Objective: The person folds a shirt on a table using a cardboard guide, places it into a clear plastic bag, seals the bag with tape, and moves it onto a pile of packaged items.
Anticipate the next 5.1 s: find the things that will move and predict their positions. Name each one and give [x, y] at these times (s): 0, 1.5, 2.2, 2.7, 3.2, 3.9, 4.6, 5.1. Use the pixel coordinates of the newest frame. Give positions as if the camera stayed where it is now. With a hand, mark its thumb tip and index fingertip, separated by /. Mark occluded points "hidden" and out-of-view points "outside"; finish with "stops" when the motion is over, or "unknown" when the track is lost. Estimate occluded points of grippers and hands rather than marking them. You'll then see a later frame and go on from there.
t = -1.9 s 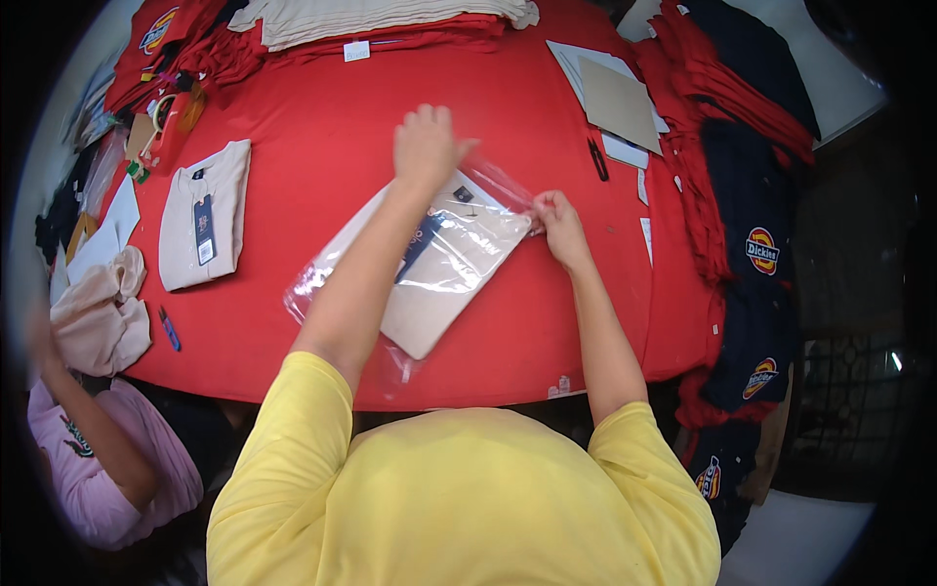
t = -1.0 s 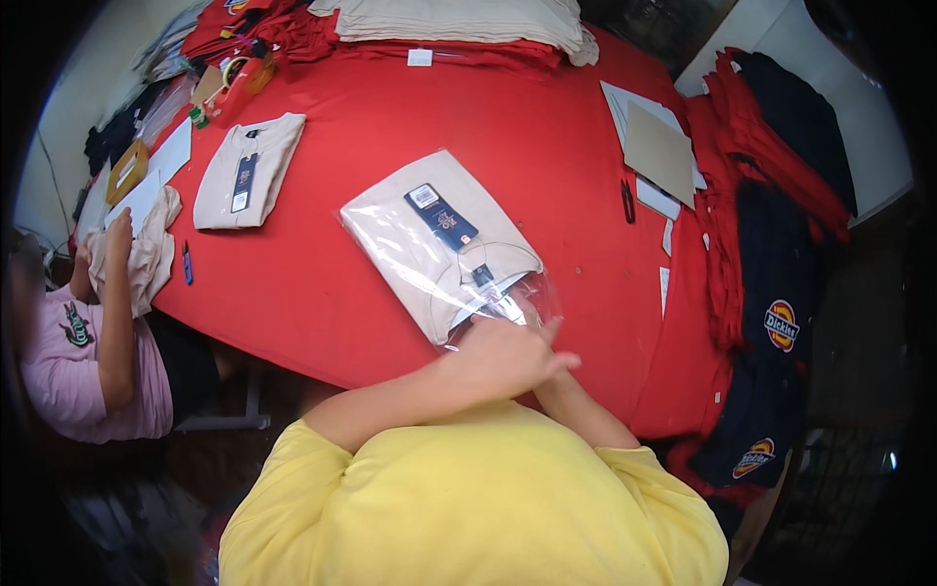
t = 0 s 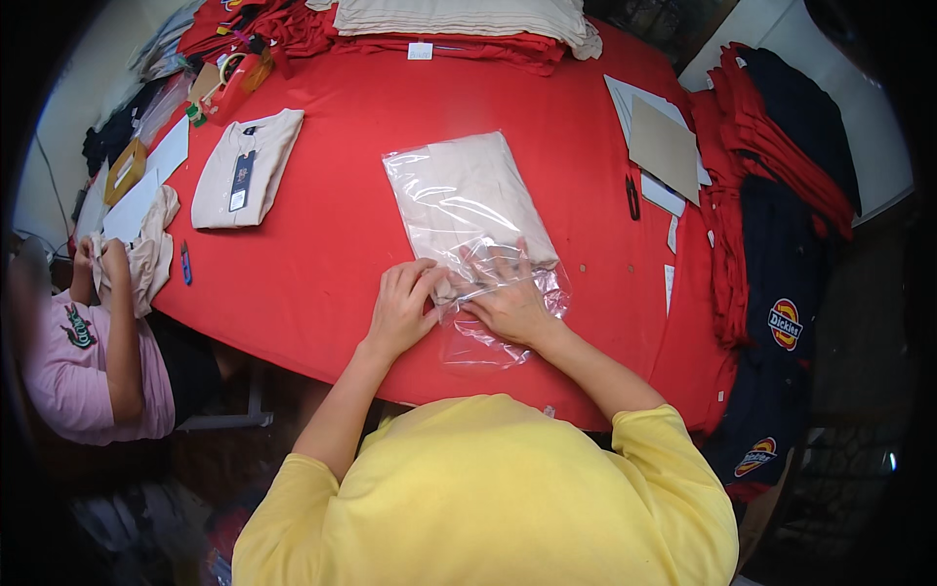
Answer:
folded cream shirt in clear plastic bag: [471, 223] [484, 204] [488, 204] [487, 201] [479, 193] [475, 192] [469, 186] [439, 176]
left hand: [435, 304]/[442, 271] [435, 302]/[456, 281] [433, 309]/[458, 286] [426, 303]/[449, 282] [430, 292]/[450, 269] [421, 295]/[443, 271] [418, 298]/[443, 266] [385, 277]/[404, 250]
right hand: [465, 304]/[451, 276] [436, 180]/[451, 144] [435, 180]/[452, 139] [462, 169]/[497, 133] [422, 165]/[439, 123] [456, 171]/[474, 132] [441, 157]/[467, 120] [438, 156]/[462, 123]

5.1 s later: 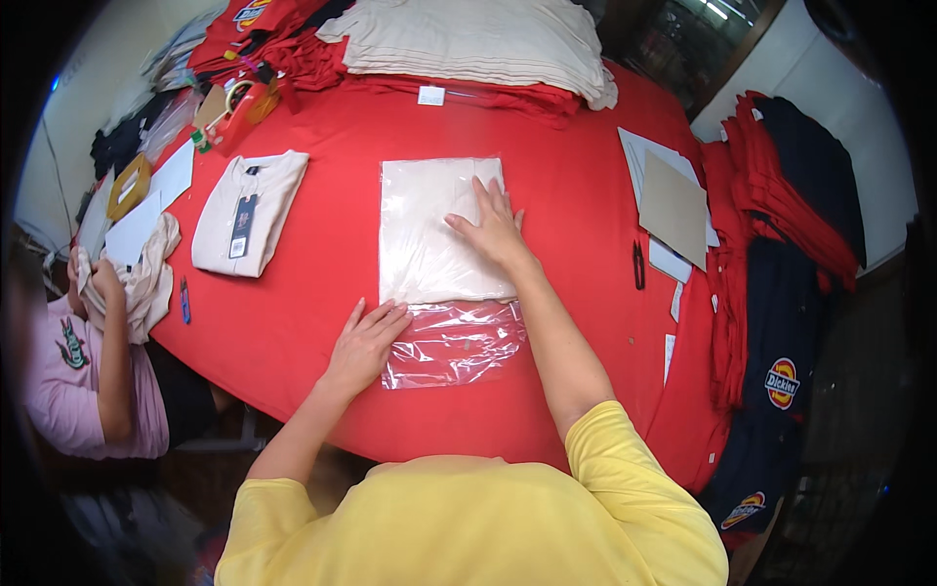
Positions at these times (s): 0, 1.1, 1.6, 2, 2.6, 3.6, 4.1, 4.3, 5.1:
folded cream shirt in clear plastic bag: [447, 239] [425, 247] [426, 247] [429, 247] [427, 252] [428, 278] [432, 280] stops
left hand: [387, 339]/[407, 314] [385, 338]/[405, 313] [383, 339]/[404, 316] [387, 338]/[404, 319] [370, 321]/[391, 316] [370, 342]/[373, 330] [375, 338]/[382, 300] [382, 330]/[385, 300] [384, 301]/[366, 293]
right hand: [447, 217]/[474, 180] [426, 368]/[418, 354] [456, 403]/[438, 380] [544, 393]/[543, 352] [497, 328]/[496, 309] [509, 323]/[501, 317] [516, 313]/[511, 308] [515, 303]/[511, 299] [508, 291]/[516, 294]

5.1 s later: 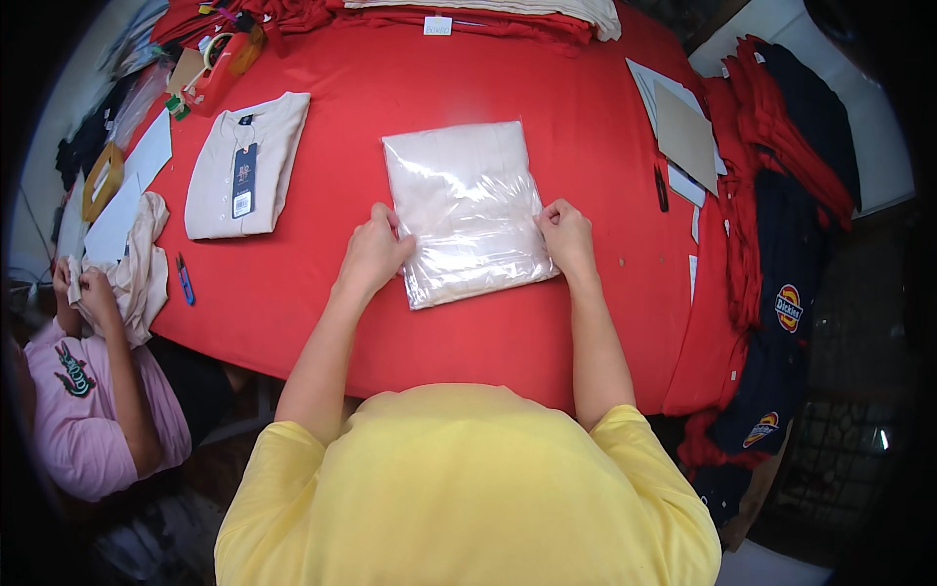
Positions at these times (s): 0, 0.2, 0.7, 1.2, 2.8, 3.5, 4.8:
folded cream shirt in clear plastic bag: [467, 212] [475, 214] [478, 209] [472, 211] [441, 196] [455, 194] [442, 208]
left hand: [414, 237]/[392, 232] [410, 245]/[378, 233] [498, 156]/[507, 141] [496, 167]/[502, 148] [458, 297]/[453, 268] [494, 226]/[490, 185] [480, 239]/[479, 208]
right hand: [539, 216]/[546, 218] [563, 199]/[569, 198] [433, 229]/[460, 175] [431, 240]/[457, 185] [506, 184]/[506, 170] [501, 183]/[506, 144] [491, 147]/[500, 149]

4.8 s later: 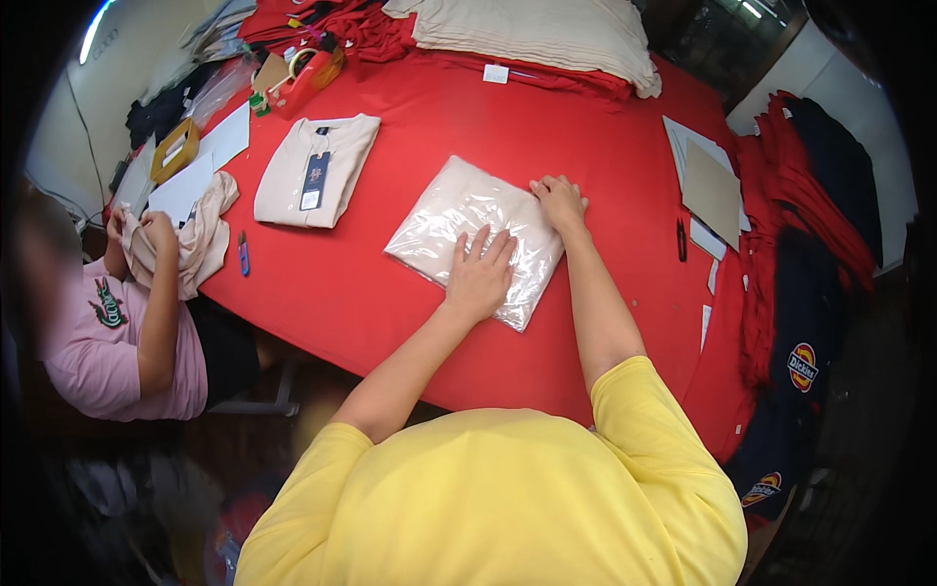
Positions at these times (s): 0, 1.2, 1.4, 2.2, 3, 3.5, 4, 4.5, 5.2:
folded cream shirt in clear plastic bag: [480, 237] [477, 244] [470, 248] [467, 297] [423, 348] [328, 367] [321, 405] [253, 526] [242, 557]
left hand: [508, 267]/[511, 240] [483, 319]/[477, 288] [486, 327]/[482, 294] [481, 389]/[469, 351] [387, 406]/[388, 386] [264, 362]/[271, 354] [287, 429]/[273, 411] [249, 541]/[232, 536] [256, 584]/[247, 584]
right hand: [529, 190]/[537, 192] [487, 263]/[514, 193] [494, 253]/[522, 186] [505, 245]/[519, 238] [465, 279]/[443, 287] [471, 285]/[469, 291] [468, 285]/[470, 294] [250, 378]/[238, 379] [106, 392]/[89, 380]

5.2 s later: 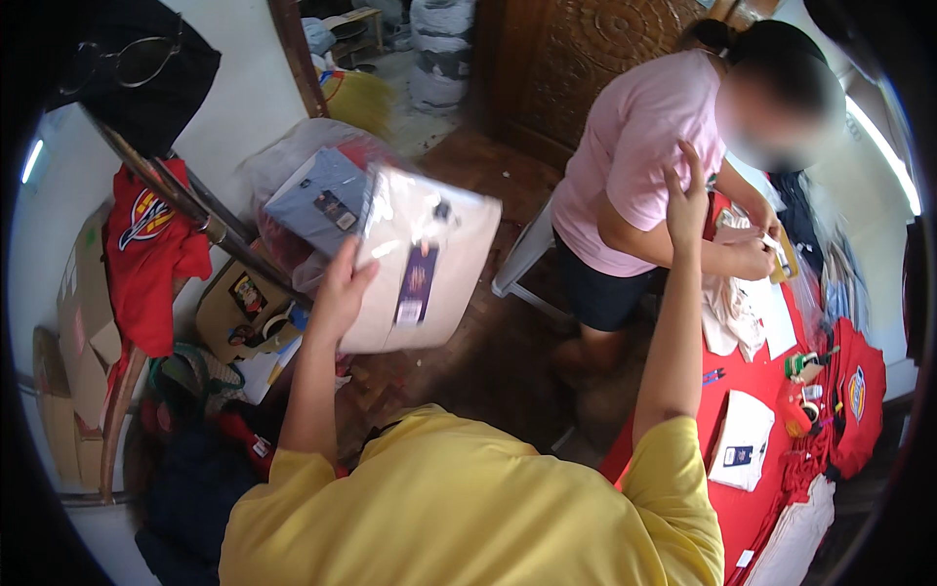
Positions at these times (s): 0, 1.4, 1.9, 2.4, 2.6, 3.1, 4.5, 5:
folded cream shirt in clear plastic bag: [420, 264] [322, 217] [328, 207] [328, 218] [318, 211] [322, 207] hidden [314, 214]
left hand: [375, 264]/[371, 239] [314, 259]/[310, 262] [301, 229]/[298, 248] [309, 239]/[304, 248] [329, 255]/[311, 251] [307, 228]/[308, 246] unknown
right hand: [670, 169]/[684, 145] [622, 424]/[624, 416] [620, 422]/[622, 415] [615, 425]/[618, 415] [614, 424]/[617, 415] [614, 425]/[617, 416] [612, 430]/[615, 422] [609, 433]/[612, 424]

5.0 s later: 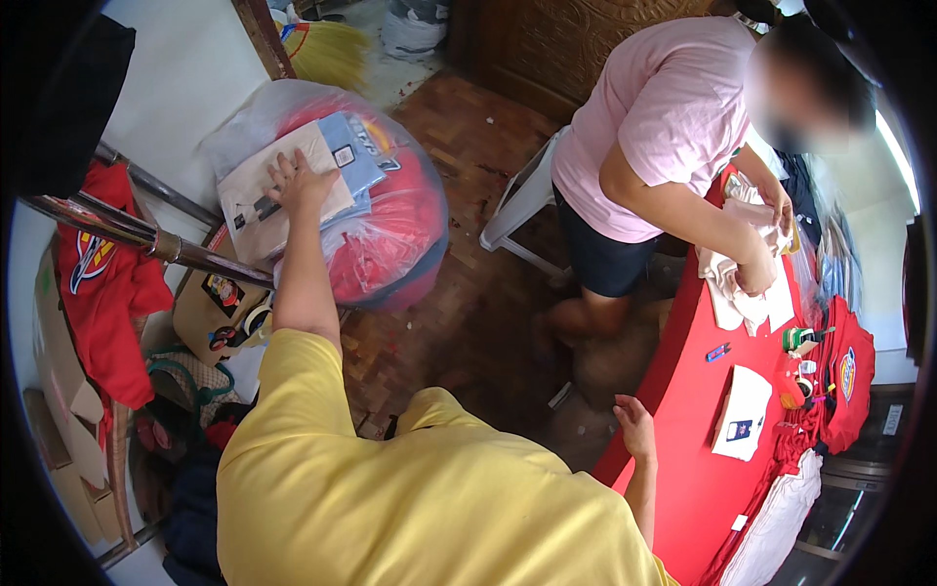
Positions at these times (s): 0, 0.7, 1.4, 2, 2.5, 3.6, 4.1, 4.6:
unfolded cream shirt: [782, 516] [782, 516] [782, 516] [782, 516] [782, 516] [782, 516] [771, 542] [759, 567]
left hand: [343, 171]/[299, 148] [361, 172]/[354, 161] [461, 142]/[463, 123] [719, 159]/[723, 157] [695, 440]/[697, 431] outside/[764, 580] unknown
right hand: [617, 410]/[620, 400] [613, 412]/[617, 401] [628, 409]/[630, 400] [618, 489]/[622, 482] [609, 534]/[611, 531] [689, 584]/[690, 583] outside outside

